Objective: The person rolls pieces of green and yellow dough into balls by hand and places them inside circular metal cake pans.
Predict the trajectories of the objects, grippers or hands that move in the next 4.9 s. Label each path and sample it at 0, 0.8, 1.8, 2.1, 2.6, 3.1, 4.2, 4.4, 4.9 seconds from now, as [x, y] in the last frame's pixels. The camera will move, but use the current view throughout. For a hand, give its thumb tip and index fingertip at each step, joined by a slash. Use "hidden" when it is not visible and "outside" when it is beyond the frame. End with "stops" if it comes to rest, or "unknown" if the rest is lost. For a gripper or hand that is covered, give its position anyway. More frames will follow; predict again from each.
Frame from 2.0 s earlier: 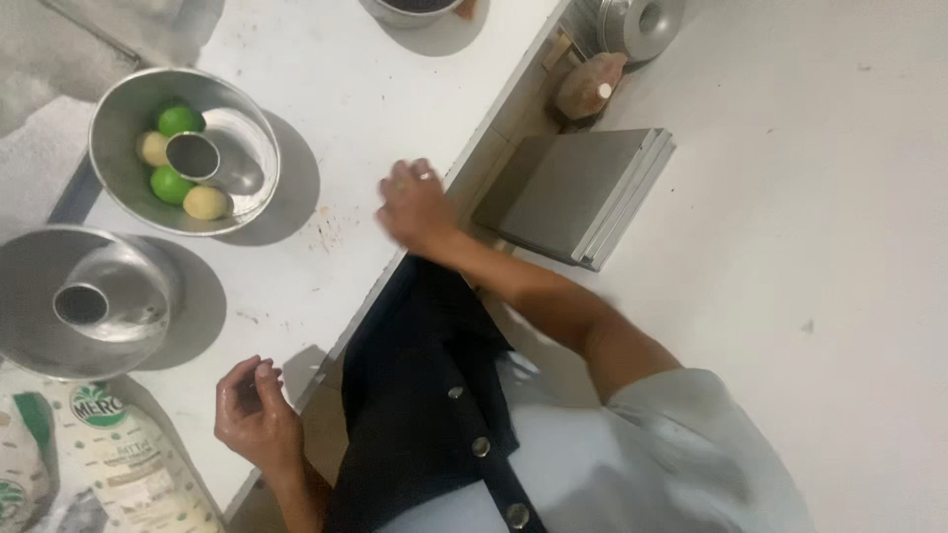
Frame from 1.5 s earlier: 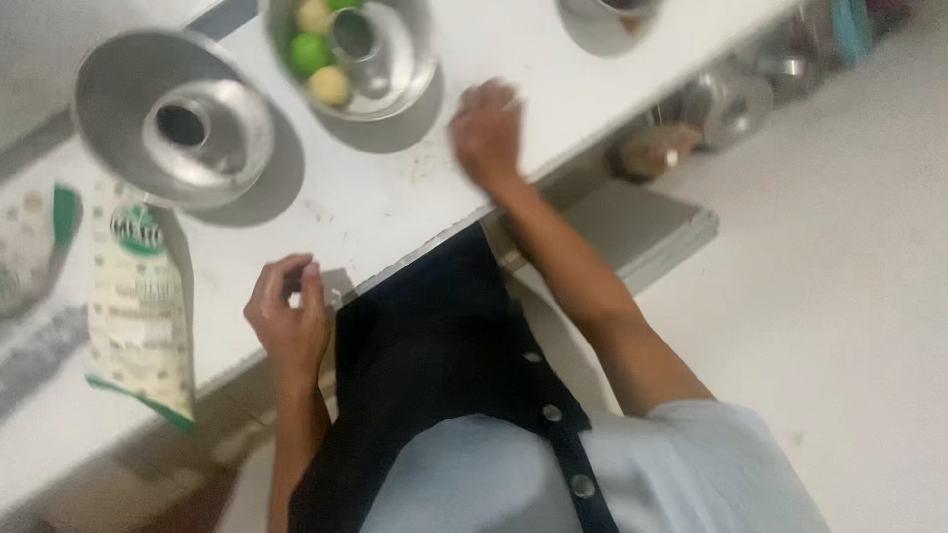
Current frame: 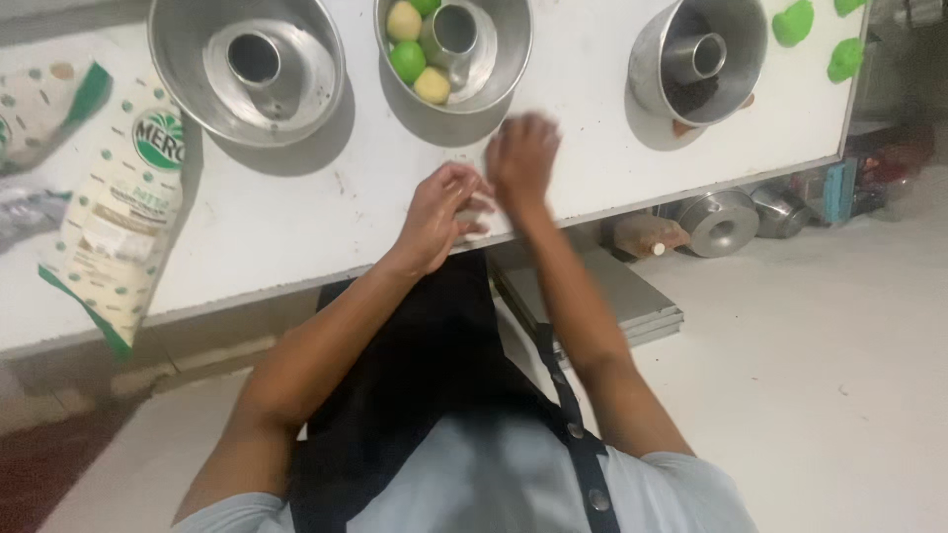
green dough ball: hidden [528, 177] [459, 87] [466, 92] [457, 93] [429, 77] stops
yellow dough ball: hidden hidden hidden hidden hidden hidden [546, 164] [509, 178] hidden
left hand: [474, 173]/[479, 179] [345, 207]/[353, 217] [316, 190]/[317, 202] [299, 185]/[300, 195] [376, 156]/[377, 165] [407, 75]/[381, 66] [347, 212]/[351, 211] [344, 220]/[344, 218] [325, 241]/[329, 239]
right hand: [497, 138]/[509, 129] [587, 131]/[579, 139] [458, 90]/outside [479, 112]/outside [486, 96]/outside outside [543, 177]/[551, 150] [486, 204]/[491, 177] [484, 140]/[496, 138]

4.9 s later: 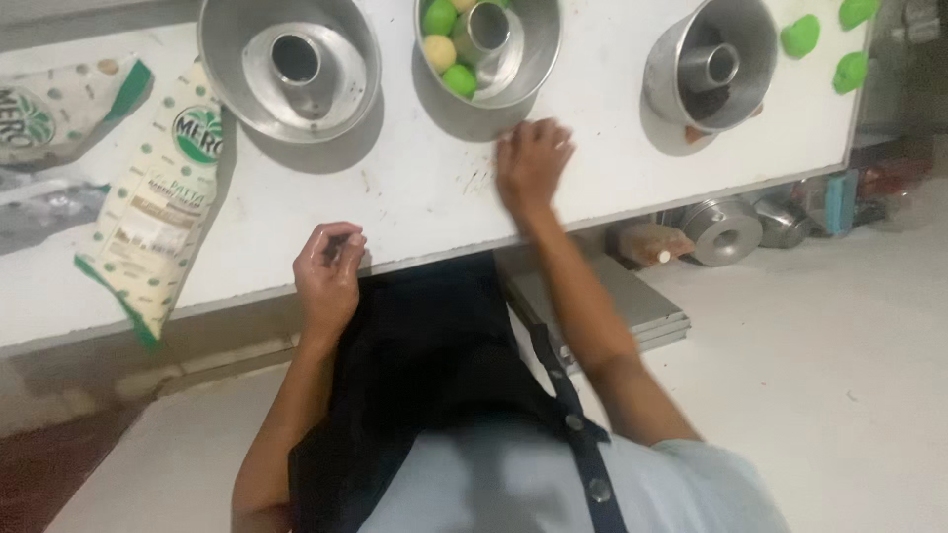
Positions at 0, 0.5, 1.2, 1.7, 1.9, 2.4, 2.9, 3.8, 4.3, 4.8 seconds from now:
yellow dough ball: hidden hidden hidden [540, 188] hidden hidden hidden [539, 176] [535, 147] [493, 78]
left hand: [358, 234]/[361, 233] [341, 238]/[343, 235] [339, 243]/[344, 240] [344, 241]/[352, 240] [367, 232]/[369, 232] [368, 225]/[372, 224] [351, 215]/[360, 217] [329, 194]/[333, 197] [333, 187]/[336, 188] [384, 182]/[387, 178]
right hand: [506, 140]/[517, 139] [538, 165]/[549, 160] [517, 135]/[531, 140] [514, 197]/[523, 198] [511, 131]/[514, 132] [532, 170]/[533, 172] [488, 178]/[504, 181] [550, 188]/[542, 170] [522, 174]/[527, 137] [497, 65]/[508, 50]

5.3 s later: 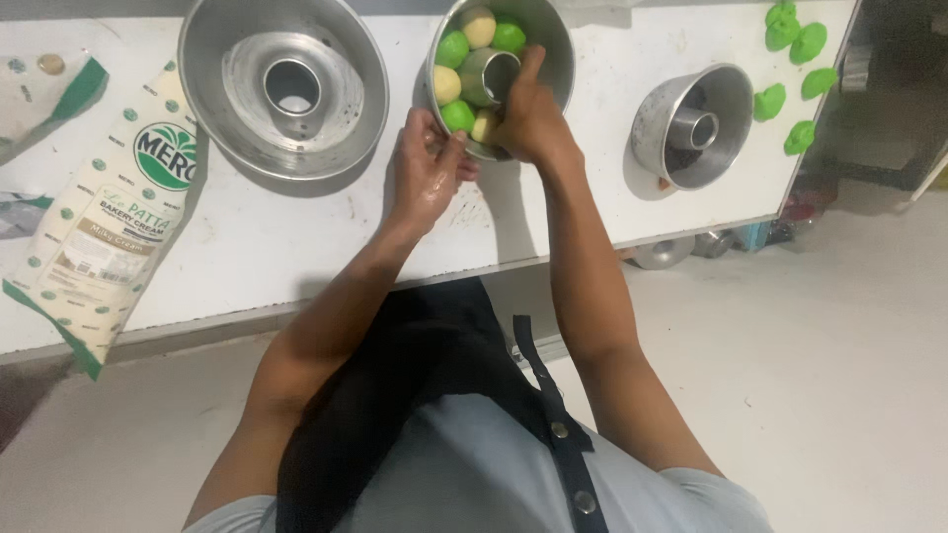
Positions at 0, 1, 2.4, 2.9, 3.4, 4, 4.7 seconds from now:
left hand: [462, 131]/[448, 134] [431, 128]/[413, 115] [344, 256]/[351, 253] [329, 272]/[334, 266] [333, 270]/[340, 269] [329, 272]/[337, 270] [363, 268]/[370, 263]
right hand: [493, 119]/[516, 69] [586, 123]/[586, 83] [537, 165]/[545, 172] [524, 217]/[524, 220] [514, 165]/[520, 172] [544, 211]/[546, 212] [555, 199]/[552, 211]

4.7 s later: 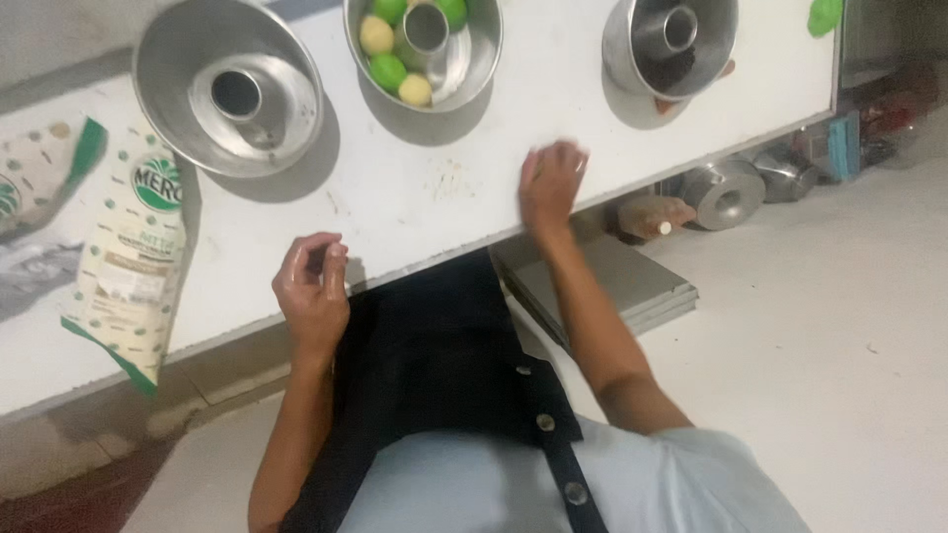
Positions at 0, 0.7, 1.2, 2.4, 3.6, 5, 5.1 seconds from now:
green dough ball: hidden hidden [492, 120] [455, 74] stops
left hand: [333, 245]/[342, 241] [316, 233]/[322, 230] [318, 218]/[326, 219] [354, 193]/[359, 191] [416, 119]/[419, 132] [366, 244]/[361, 225] [358, 259]/[357, 241]
right hand: [536, 152]/[538, 166] [495, 179]/[503, 183] [478, 142]/[484, 107] [481, 84]/[465, 80] [479, 121]/[455, 113] [536, 181]/[549, 170] [503, 187]/[513, 182]

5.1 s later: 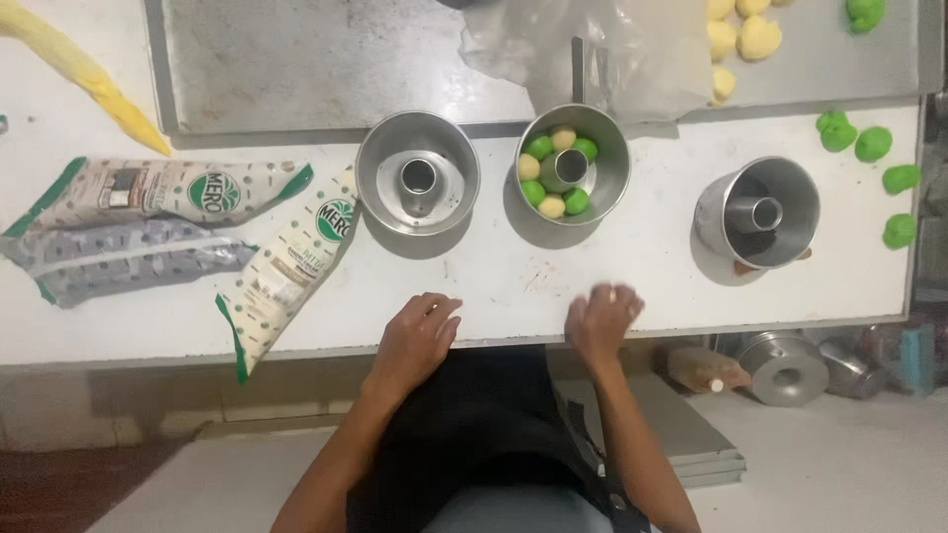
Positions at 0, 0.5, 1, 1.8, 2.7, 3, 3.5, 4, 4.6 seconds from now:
yellow dough ball: hidden hidden hidden hidden hidden hidden hidden [613, 141] [590, 166]
left hand: [457, 320]/[461, 306] [435, 327]/[437, 314] [441, 315]/[443, 301] [450, 327]/[452, 313] [464, 339]/[468, 322] [484, 320]/[484, 308] [514, 279]/[514, 266] [525, 274]/[520, 259] [520, 289]/[514, 279]
right hand: [583, 298]/[593, 296] [601, 247]/[605, 249] [620, 275]/[623, 284] [620, 294]/[634, 284] [585, 269]/[591, 277] [603, 287]/[607, 294] [571, 299]/[573, 286] [595, 184]/[596, 135] [598, 178]/[579, 145]

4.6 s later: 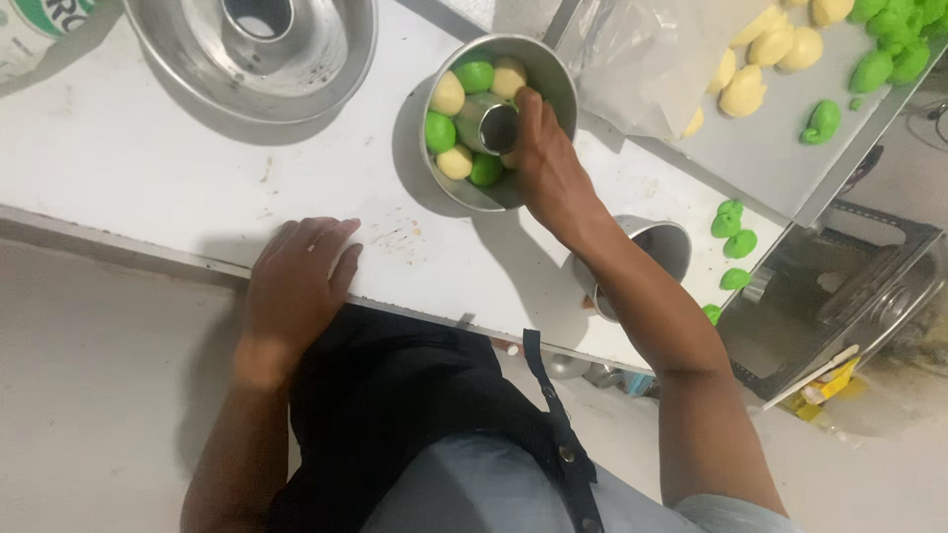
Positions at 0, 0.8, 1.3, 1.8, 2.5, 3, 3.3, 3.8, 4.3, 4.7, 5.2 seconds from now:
metal ring cake pan with dough balls: [498, 123] [498, 123] [493, 125] [486, 121] [495, 127] [405, 82] [320, 31] stops
empty metal ring cake pan: [253, 27] [253, 27] [253, 27] [253, 27] outside outside [351, 170] [499, 181] stops
yellow dough ball: [511, 157] [553, 186] stops
green dough piece: [739, 244] [739, 244] [739, 244] [739, 244] [739, 244] [730, 240] [725, 238] [718, 234] [574, 334] [472, 281] hidden
left hand: [357, 243]/[357, 226] [395, 235]/[398, 213] [436, 201]/[434, 186] [429, 171]/[442, 110] [219, 80]/[213, 35] outside [268, 157]/[259, 113] [408, 213]/[398, 179] [357, 258]/[360, 235] [262, 246]/[270, 224] [162, 229]/[179, 210]
right hand: [515, 153]/[516, 100] [458, 261]/[491, 199] [488, 207]/[521, 172] [482, 191]/[517, 144] [576, 151]/[589, 136] [413, 160]/[402, 148] [453, 275]/[435, 246] [702, 256]/[739, 219] [555, 341]/[565, 314] [464, 272]/[475, 268] [426, 246]/[438, 251]

